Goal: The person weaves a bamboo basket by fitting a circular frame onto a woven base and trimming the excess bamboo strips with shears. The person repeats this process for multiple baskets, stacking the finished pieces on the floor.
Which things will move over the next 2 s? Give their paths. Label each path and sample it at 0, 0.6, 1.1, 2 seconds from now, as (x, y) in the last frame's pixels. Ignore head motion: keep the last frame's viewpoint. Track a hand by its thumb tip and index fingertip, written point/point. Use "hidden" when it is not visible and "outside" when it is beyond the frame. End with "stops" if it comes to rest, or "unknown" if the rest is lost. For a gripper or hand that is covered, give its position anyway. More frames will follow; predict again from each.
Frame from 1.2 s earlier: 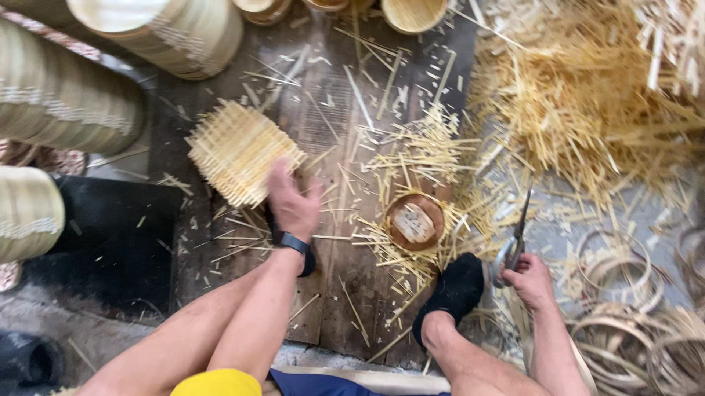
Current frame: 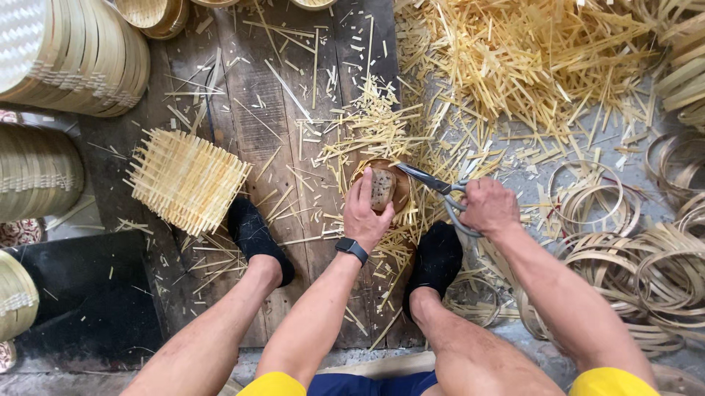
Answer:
metal shears: (443, 188) (433, 183) (424, 182) (430, 180)
left hand: (389, 204)/(365, 167) (379, 208)/(384, 167) (401, 202)/(379, 173) (396, 219)/(384, 173)
right hand: (457, 198)/(471, 194) (446, 197)/(469, 182) (440, 199)/(460, 180) (442, 196)/(463, 184)

